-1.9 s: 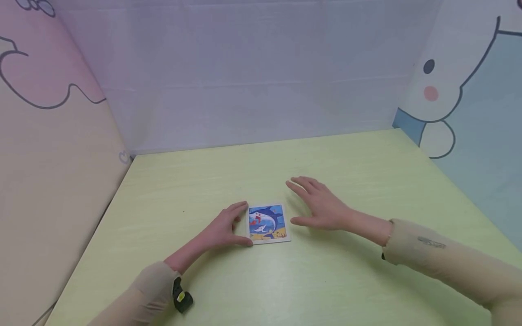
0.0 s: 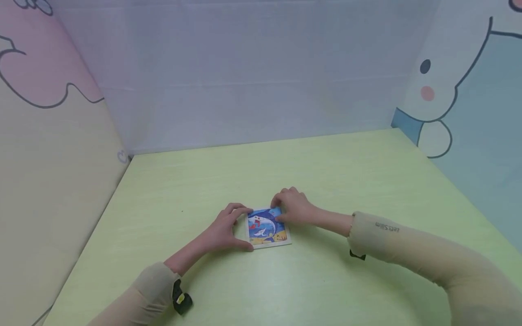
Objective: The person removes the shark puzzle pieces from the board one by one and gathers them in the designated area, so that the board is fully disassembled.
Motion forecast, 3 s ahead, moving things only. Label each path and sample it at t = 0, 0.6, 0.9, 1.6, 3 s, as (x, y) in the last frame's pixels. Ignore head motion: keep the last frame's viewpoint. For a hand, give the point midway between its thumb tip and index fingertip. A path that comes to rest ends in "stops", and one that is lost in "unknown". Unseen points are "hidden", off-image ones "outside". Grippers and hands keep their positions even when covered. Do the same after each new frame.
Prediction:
light blue corner puzzle piece: (276, 213) (276, 214) (276, 214) (277, 213) (331, 186)
right hand: (272, 215) (272, 216) (272, 216) (274, 216) (329, 186)

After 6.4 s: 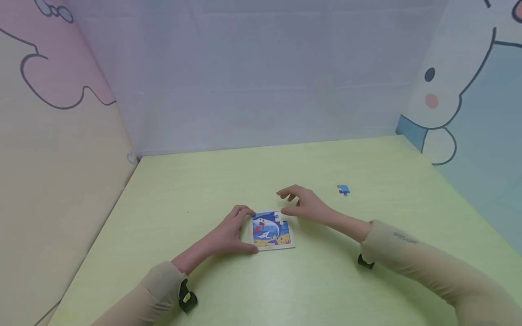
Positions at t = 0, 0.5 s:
right hand: (279, 202) (272, 220)

